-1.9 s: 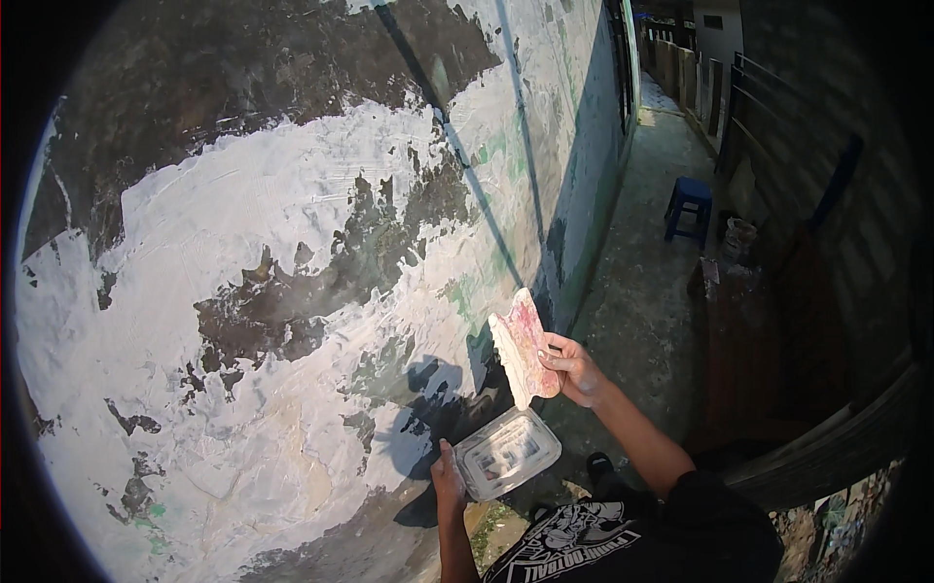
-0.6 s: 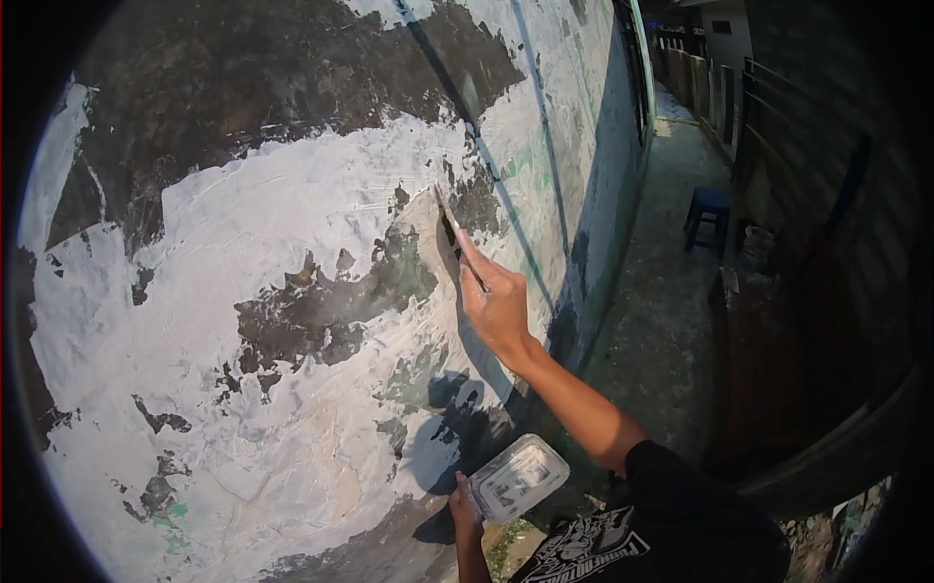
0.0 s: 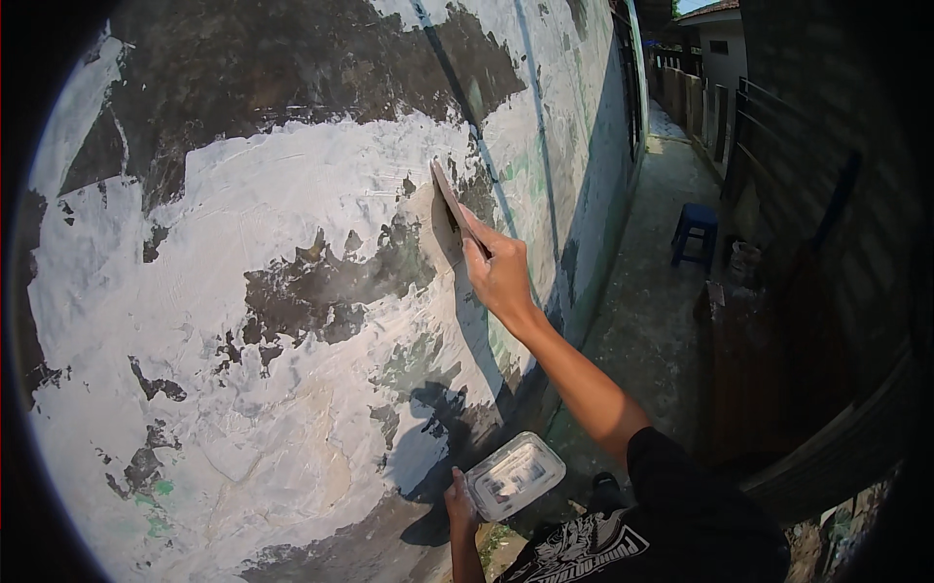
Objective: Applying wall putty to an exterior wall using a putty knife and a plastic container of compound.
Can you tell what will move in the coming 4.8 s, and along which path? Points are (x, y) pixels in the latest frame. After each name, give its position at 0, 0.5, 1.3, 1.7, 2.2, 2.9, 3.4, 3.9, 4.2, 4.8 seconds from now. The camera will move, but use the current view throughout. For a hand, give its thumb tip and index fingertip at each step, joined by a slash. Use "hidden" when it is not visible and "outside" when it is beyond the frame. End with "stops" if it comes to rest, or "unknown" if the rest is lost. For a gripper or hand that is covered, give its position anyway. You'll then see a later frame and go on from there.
pink-stained plastic putty scraper: (455, 207) (480, 243) (465, 207) (477, 208) (477, 224) (493, 258) (448, 263) (364, 282) (407, 240) (477, 460)
clear plastic putty container: (514, 475) (516, 479) (515, 488) (514, 482) (525, 478) (536, 474) (522, 482) (512, 486) stops
left hand: (453, 471)/(480, 474) (457, 474)/(483, 478) (452, 489)/(477, 489) (455, 482)/(481, 484) (464, 474)/(492, 477) (477, 467)/(501, 473) (464, 479)/(488, 482) (453, 485)/(477, 489) (455, 492)/(480, 494) (440, 480)/(473, 478)
right hand: (465, 249)/(459, 212) (481, 284)/(477, 254) (468, 246)/(472, 210) (488, 242)/(487, 214) (496, 254)/(491, 235) (494, 291)/(494, 272) (465, 296)/(463, 270) (391, 331)/(385, 283) (429, 288)/(422, 248) (524, 444)/(484, 435)

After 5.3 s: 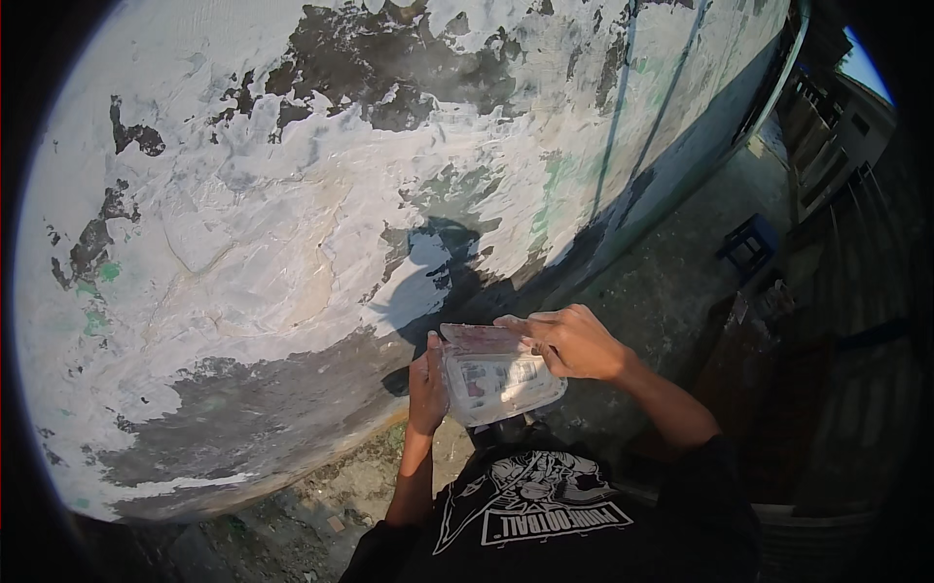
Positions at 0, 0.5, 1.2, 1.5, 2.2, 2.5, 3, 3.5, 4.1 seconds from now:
pink-stained plastic putty scraper: (483, 340) (508, 363) (552, 378) (548, 385) (527, 418) (528, 418) (540, 412) (551, 402) (597, 300)
clear plastic putty container: (502, 379) (517, 372) (555, 396) (560, 402) (531, 401) (533, 403) (540, 404) (555, 404) (544, 394)
left hand: (433, 339)/(464, 350) (444, 344)/(477, 352) (484, 362)/(513, 368) (493, 369)/(519, 375) (462, 369)/(488, 379) (466, 368)/(483, 381) (479, 370)/(493, 389) (496, 368)/(511, 392) (481, 369)/(502, 380)
right hand: (538, 347)/(502, 320) (564, 358)/(517, 335) (599, 372)/(558, 364) (596, 378)/(556, 369) (579, 399)/(536, 394) (578, 399)/(538, 394) (579, 399)/(547, 389) (582, 394)/(556, 375) (622, 319)/(602, 292)

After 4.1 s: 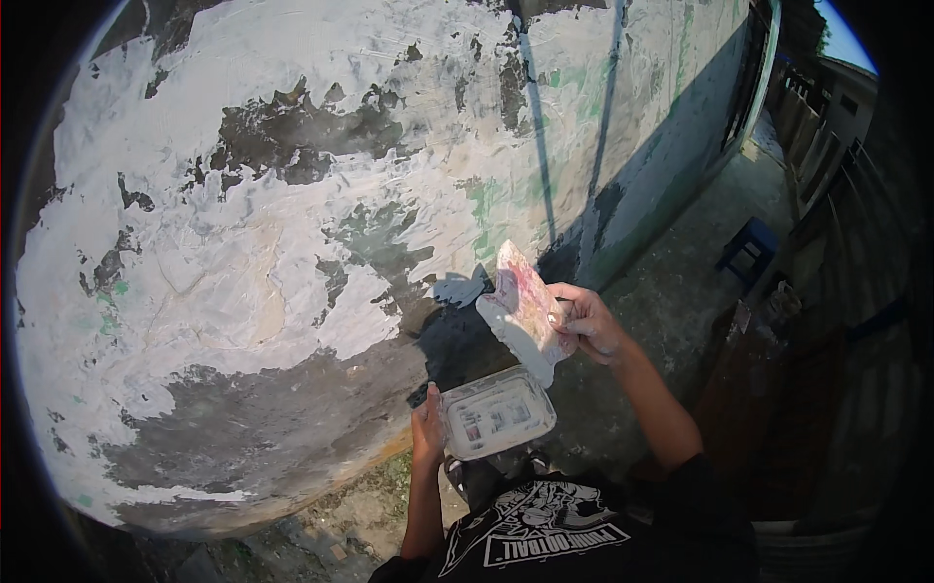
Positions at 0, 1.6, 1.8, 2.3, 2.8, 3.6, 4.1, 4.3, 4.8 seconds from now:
pink-stained plastic putty scraper: (525, 313) (503, 104) (544, 108) (486, 116) (480, 122) (482, 120) (502, 113) (507, 121) (468, 138)
clear plastic putty container: (498, 412) (471, 410) (471, 409) (479, 402) (467, 392) (449, 387) (455, 386) (458, 384) (467, 380)
left hand: (432, 386)/(458, 399) (408, 391)/(432, 405) (409, 389)/(431, 401) (419, 377)/(438, 391) (410, 358)/(434, 375) (394, 352)/(418, 365) (402, 350)/(425, 365) (406, 344)/(431, 360) (416, 344)/(438, 360)
right hand: (552, 330)/(532, 305) (504, 145)/(512, 111) (536, 144)/(543, 125) (487, 163)/(494, 124) (479, 169)/(491, 130) (482, 173)/(493, 129) (500, 160)/(507, 125) (517, 166)/(523, 131) (480, 188)/(484, 146)

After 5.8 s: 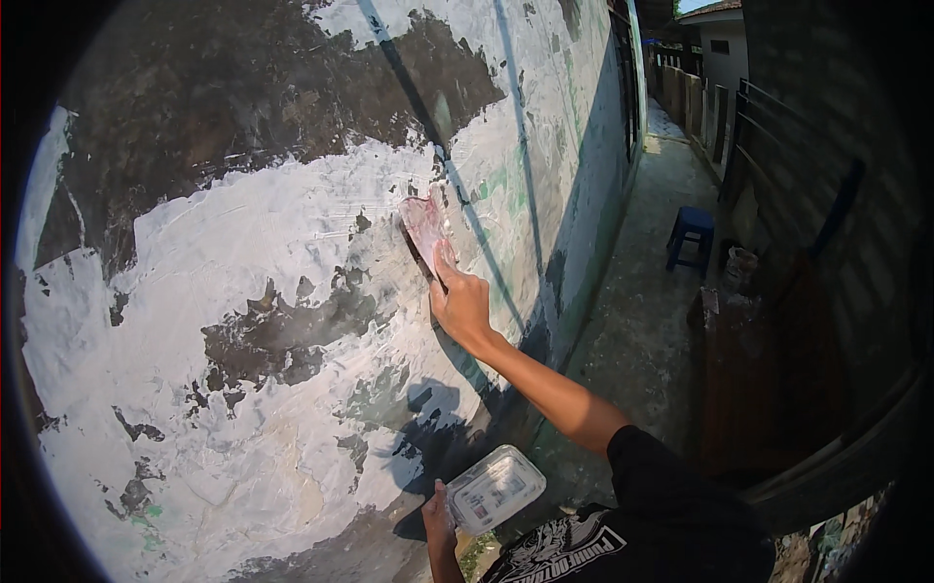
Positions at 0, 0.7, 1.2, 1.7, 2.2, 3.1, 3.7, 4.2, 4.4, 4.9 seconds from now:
pink-stained plastic putty scraper: (428, 233) (395, 251) (399, 243) (443, 452) (437, 521) (441, 537) (453, 525) (456, 519) (454, 514) (458, 521)
clear plastic putty container: (495, 490) (498, 490) (492, 497) (470, 498) (440, 513) (443, 527) (452, 522) (461, 518) stops
left hand: (437, 484)/(459, 489) (439, 480)/(463, 484) (432, 485)/(456, 488) (401, 479)/(429, 480) (378, 501)/(406, 498) (379, 509)/(409, 516) (389, 506)/(420, 513) (398, 503)/(429, 511) stops
right hand: (439, 285)/(440, 245) (420, 306)/(409, 264) (418, 300)/(413, 249) (485, 447)/(458, 432) (478, 497)/(441, 499) (470, 517)/(445, 519) (482, 503)/(459, 506) (478, 499)/(458, 499) (479, 496)/(459, 496) (486, 500)/(461, 502)

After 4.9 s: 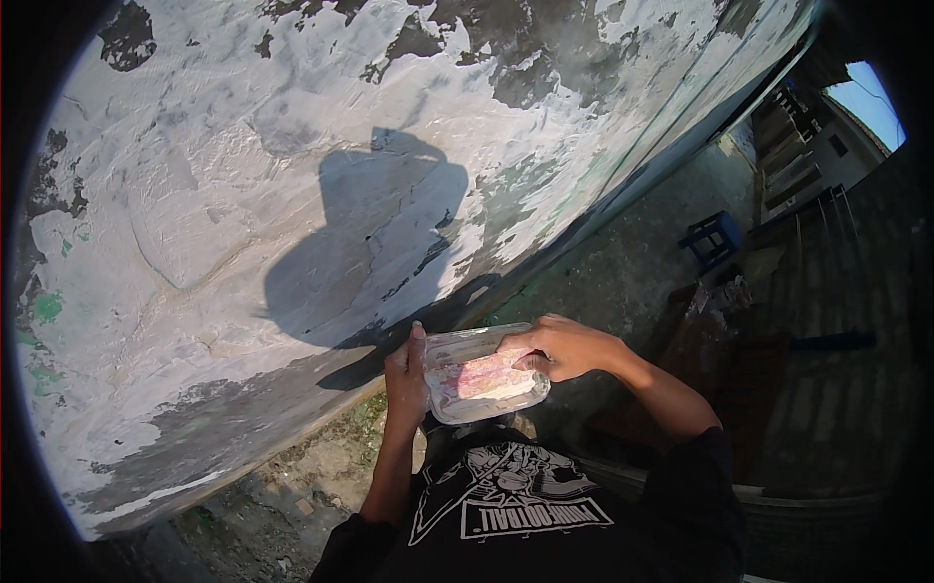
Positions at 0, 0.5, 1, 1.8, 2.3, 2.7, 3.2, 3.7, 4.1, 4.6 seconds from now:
pink-stained plastic putty scraper: (486, 377) (495, 378) (488, 385) (482, 391) (510, 338) (591, 278) (665, 173) (636, 127) (681, 150) (697, 97)
clear plastic putty container: (486, 373) (494, 378) (488, 379) (481, 388) (462, 384) (470, 360) (474, 351) (465, 353) (468, 368) (472, 372)
left hand: (416, 327)/(443, 344) (426, 332)/(450, 350) (417, 331)/(443, 351) (415, 342)/(439, 362) (400, 342)/(424, 357) (397, 344)/(421, 339) (399, 336)/(427, 333) (396, 345)/(416, 343) (400, 376)/(420, 369) (410, 378)/(428, 373)
right hand: (529, 364)/(501, 357) (529, 366)/(506, 354) (530, 370)/(504, 362) (520, 377)/(497, 367) (541, 355)/(522, 330) (599, 307)/(590, 278) (656, 205)/(665, 193) (626, 174)/(639, 152) (671, 178)/(679, 165) (684, 129)/(698, 119)

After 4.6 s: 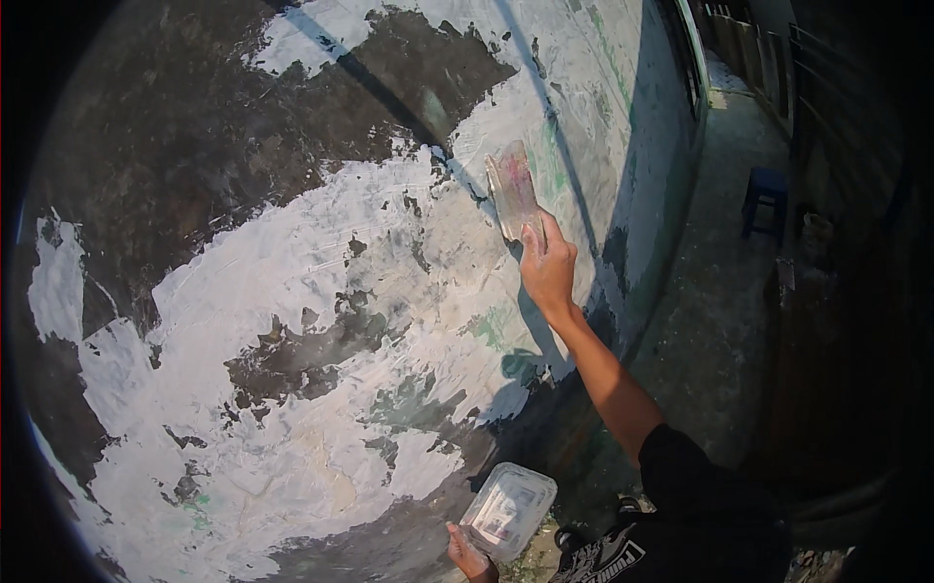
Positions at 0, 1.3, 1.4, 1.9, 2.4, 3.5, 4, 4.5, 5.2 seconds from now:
pink-stained plastic putty scraper: (512, 194) (483, 227) (457, 263) (490, 242) (527, 162) (535, 211) (535, 199) (551, 187) (504, 202)
clear plastic putty container: (508, 512) (539, 491) (538, 494) (525, 510) (516, 514) (510, 505) (500, 509) hidden hidden
left hand: (448, 528)/(470, 521) (476, 504)/(500, 495) (476, 506)/(500, 498) (464, 520)/(487, 513) (457, 519)/(481, 519) (469, 515)/(477, 502) (449, 509)/(464, 500) unknown
right hand: (527, 233)/(534, 208) (499, 270)/(492, 231) (487, 296)/(481, 260) (497, 273)/(500, 243) (538, 197)/(538, 181) (550, 240)/(547, 227) (549, 234)/(546, 221) (562, 222)/(563, 204) (518, 247)/(511, 211)

